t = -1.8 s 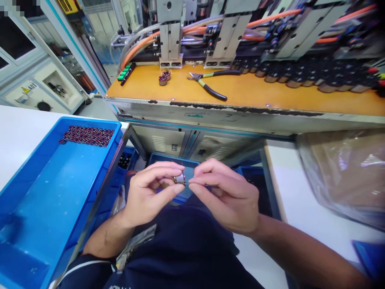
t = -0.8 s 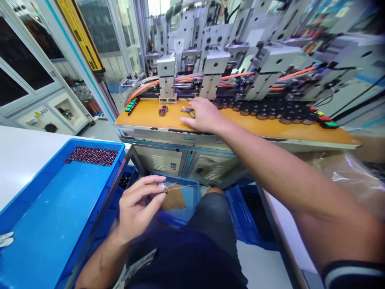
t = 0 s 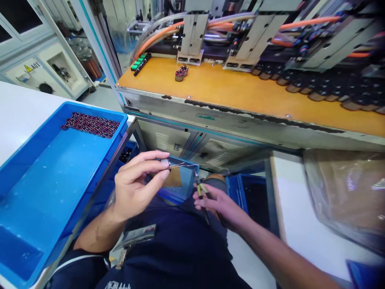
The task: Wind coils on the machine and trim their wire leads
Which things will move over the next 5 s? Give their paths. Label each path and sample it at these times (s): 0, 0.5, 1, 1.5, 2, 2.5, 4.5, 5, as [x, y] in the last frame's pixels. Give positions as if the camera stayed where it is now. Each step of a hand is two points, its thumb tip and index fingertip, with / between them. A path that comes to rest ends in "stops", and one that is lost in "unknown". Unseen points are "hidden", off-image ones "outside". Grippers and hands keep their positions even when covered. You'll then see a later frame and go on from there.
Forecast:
small wound stator coil: [165, 165] [172, 168] [174, 169] [175, 171] [173, 172] [170, 175] [84, 174] [61, 136]
left hand: [166, 175]/[170, 168] [172, 179]/[178, 171] [173, 179]/[179, 172] [174, 180]/[179, 174] [171, 184]/[158, 171] [167, 186]/[160, 174] [83, 170]/[82, 167] [64, 131]/[62, 133]
right hand: [198, 201]/[194, 191] [201, 221]/[188, 183] [201, 217]/[189, 182] [199, 215]/[187, 185] [211, 225]/[199, 186] [211, 227]/[195, 187] unknown

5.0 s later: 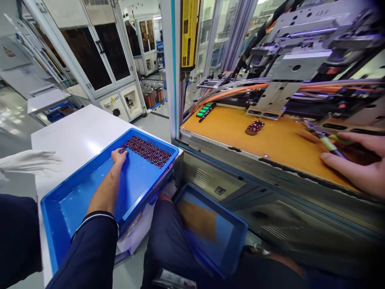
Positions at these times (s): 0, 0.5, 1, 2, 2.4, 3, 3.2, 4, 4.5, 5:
wire cutters with green and black handles: hidden hidden [328, 142] [345, 150] stops
stator coil with red windings: [251, 129] [251, 129] [250, 124] [250, 255] [253, 256] [270, 278] [266, 273] [265, 280] outside outside
left hand: [126, 148]/[123, 148] [129, 145]/[125, 142] [257, 134]/[249, 108] [250, 267]/[258, 234] [252, 273]/[257, 236] outside/[284, 260] outside/[292, 270] outside/[288, 286] outside outside

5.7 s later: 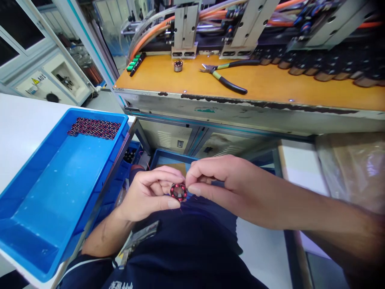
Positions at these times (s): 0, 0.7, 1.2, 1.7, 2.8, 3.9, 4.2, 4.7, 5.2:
stator coil with red windings: [179, 192] [177, 196] [177, 200] [181, 197] [184, 189] [186, 203] [182, 185] [191, 186] [197, 186]
left hand: [181, 210]/[183, 182] [186, 223]/[185, 187] [181, 226]/[183, 192] [188, 220]/[189, 192] [179, 227]/[165, 203] [166, 211]/[182, 186] [182, 200]/[178, 182] [185, 189]/[194, 185] [173, 180]/[188, 172]
right hand: [188, 183]/[195, 198] [189, 194]/[197, 209] [197, 198]/[191, 195] [197, 199]/[192, 202] [198, 184]/[194, 190] [199, 199]/[195, 203] [200, 189]/[195, 190] [207, 186]/[201, 191] [205, 177]/[205, 185]

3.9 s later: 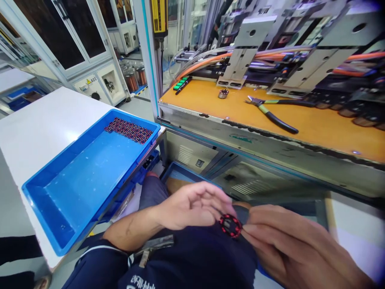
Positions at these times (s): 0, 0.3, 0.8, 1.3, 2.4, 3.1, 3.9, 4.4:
stator coil with red windings: [230, 226] [227, 206] [238, 210] [245, 212] [226, 196] [227, 195] [231, 200] [199, 174]
left hand: [213, 227]/[224, 207] [224, 221]/[222, 202] [231, 212]/[236, 210] [223, 199]/[230, 195] [224, 213]/[221, 197] [231, 210]/[238, 187] [225, 211]/[240, 201] [197, 180]/[203, 173]
right hand: [248, 226]/[239, 229] [251, 216]/[243, 216] [260, 216]/[252, 218] [256, 206]/[256, 214] [228, 207]/[225, 210] [232, 202]/[232, 199] [242, 202]/[241, 213] [261, 114]/[270, 99]

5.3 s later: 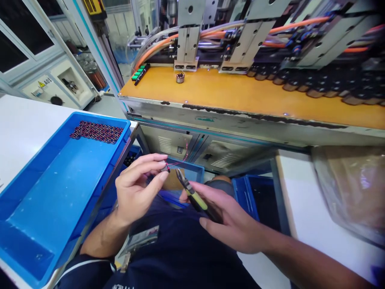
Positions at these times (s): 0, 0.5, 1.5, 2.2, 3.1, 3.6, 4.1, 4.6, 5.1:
wire cutters with green and black handles: [196, 197] [192, 196] [201, 204] [198, 205] [219, 83] [218, 82] [218, 81] [217, 80] [221, 85]
stator coil with red windings: [165, 167] [163, 171] [167, 175] [165, 180] [101, 184] [76, 147] [72, 140] hidden hidden
stator coil with copper windings: [180, 78] [180, 78] [180, 78] [180, 78] [180, 78] [180, 78] [180, 78] [175, 77] [173, 140]
left hand: [166, 176]/[168, 166] [165, 179]/[166, 169] [167, 187]/[149, 181] [165, 191]/[149, 186] [99, 181]/[101, 177] [78, 142]/[76, 143] [80, 133]/[73, 130] [184, 83]/[171, 58] [183, 150]/[163, 117]
right hand: [201, 218]/[182, 184] [199, 214]/[180, 185] [213, 227]/[190, 190] [207, 231]/[180, 200] [216, 89]/[220, 79] unknown

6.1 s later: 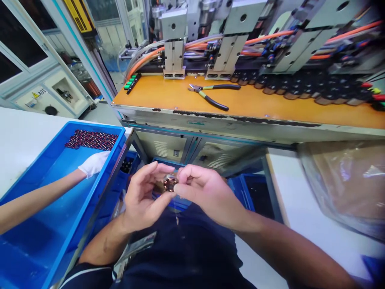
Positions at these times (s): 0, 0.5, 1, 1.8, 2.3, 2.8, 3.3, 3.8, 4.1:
stator coil with copper windings: [170, 185] [177, 187] [180, 191] [186, 209] [181, 204] [180, 208] [179, 210] stops
left hand: [174, 193]/[160, 164] [178, 199]/[166, 165] [184, 211]/[186, 185] [187, 223]/[192, 199] [185, 221]/[188, 197] [183, 232]/[186, 196] [186, 247]/[187, 201] [189, 246]/[187, 203] [182, 243]/[184, 206]
right hand: [170, 188]/[180, 189] [186, 184]/[190, 193] [185, 186]/[193, 197] [189, 202]/[188, 191] [186, 204]/[195, 208] [190, 204]/[199, 217] [190, 210]/[199, 224] [194, 216]/[201, 230] [199, 211]/[191, 210]

